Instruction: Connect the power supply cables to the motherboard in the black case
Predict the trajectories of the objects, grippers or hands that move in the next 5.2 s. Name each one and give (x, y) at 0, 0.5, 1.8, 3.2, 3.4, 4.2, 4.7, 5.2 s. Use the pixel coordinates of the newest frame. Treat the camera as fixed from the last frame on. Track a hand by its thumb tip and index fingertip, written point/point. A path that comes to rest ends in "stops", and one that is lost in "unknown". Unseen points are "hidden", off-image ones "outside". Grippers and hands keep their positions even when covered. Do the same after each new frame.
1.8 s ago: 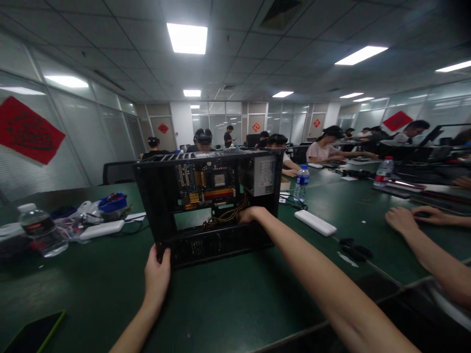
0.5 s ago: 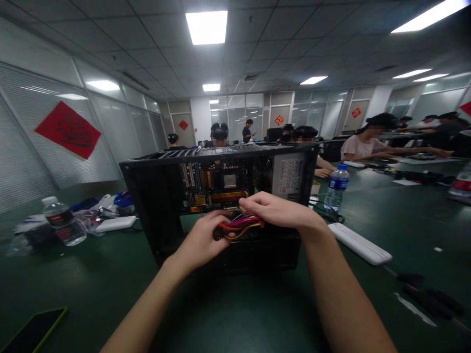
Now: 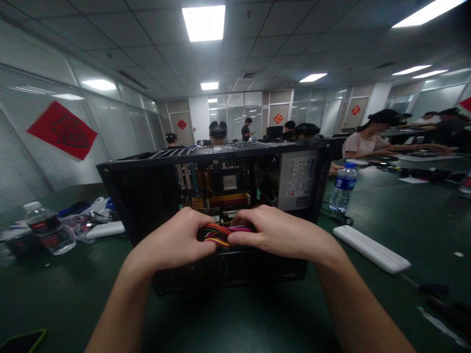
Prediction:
multicolored power cable bundle: (224, 234) (238, 215) (242, 217) (230, 225) (232, 225) (232, 227) (231, 227) (234, 224)
left hand: (216, 243)/(215, 247) (233, 222)/(234, 197) (232, 202)/(230, 193) (222, 214)/(223, 223) (225, 217)/(223, 222) (225, 218)/(225, 225) (226, 218)/(223, 224) (229, 216)/(224, 219)
right hand: (229, 240)/(239, 237) (229, 208)/(234, 215) (235, 194)/(235, 190) (236, 210)/(238, 208) (235, 210)/(237, 207) (235, 212)/(237, 208) (235, 212)/(236, 209) (235, 213)/(237, 216)

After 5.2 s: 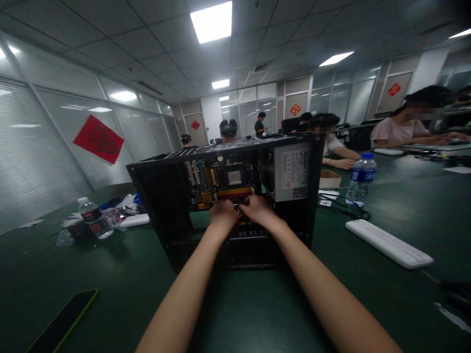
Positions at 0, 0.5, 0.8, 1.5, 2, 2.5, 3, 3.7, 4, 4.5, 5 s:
left hand: (236, 208)/(231, 211) (238, 204)/(235, 208) (238, 215)/(239, 223) (236, 217)/(237, 221) (236, 216)/(236, 218) (235, 216)/(236, 219) (233, 215)/(233, 217) (233, 206)/(229, 208) stops
right hand: (241, 205)/(244, 208) (239, 196)/(240, 192) (241, 199)/(244, 198) (248, 210)/(246, 211) (248, 207)/(246, 209) (248, 206)/(246, 208) (248, 207)/(247, 210) (249, 208)/(247, 210) (249, 207)/(247, 208) (244, 208)/(246, 209) (242, 209)/(245, 211)

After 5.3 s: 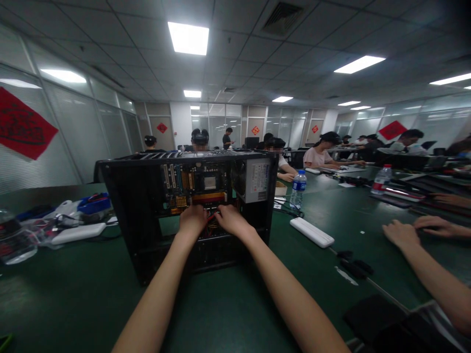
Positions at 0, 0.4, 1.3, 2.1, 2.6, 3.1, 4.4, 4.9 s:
black computer case: (195, 211) (195, 211) (197, 208) (199, 202) (197, 205) (193, 202) (188, 213) (186, 214)
left hand: (205, 210)/(202, 214) (208, 211)/(203, 216) (197, 243)/(182, 248) (195, 249)/(177, 254) (192, 251)/(177, 255) (190, 246)/(178, 250) (192, 246)/(179, 246) (191, 246)/(180, 243)
right hand: (216, 213)/(218, 215) (216, 213)/(218, 215) (225, 243)/(242, 238) (225, 242)/(243, 242) (225, 244)/(241, 244) (223, 241)/(238, 242) (221, 242)/(240, 237) (221, 243)/(240, 236)

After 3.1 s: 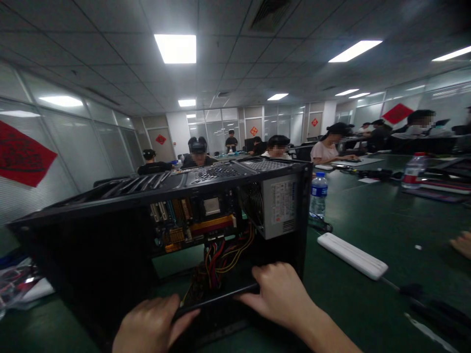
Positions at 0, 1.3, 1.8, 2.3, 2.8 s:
black computer case: (188, 245) (185, 251) (181, 251) (195, 251) (193, 250)
left hand: (190, 310)/(174, 312) (192, 312)/(176, 305) (192, 310)/(178, 299) (193, 317)/(176, 307) (195, 324)/(175, 315)
right hand: (237, 292)/(258, 287) (235, 298)/(260, 280) (235, 300)/(259, 280) (239, 300)/(257, 276) (244, 290)/(263, 273)

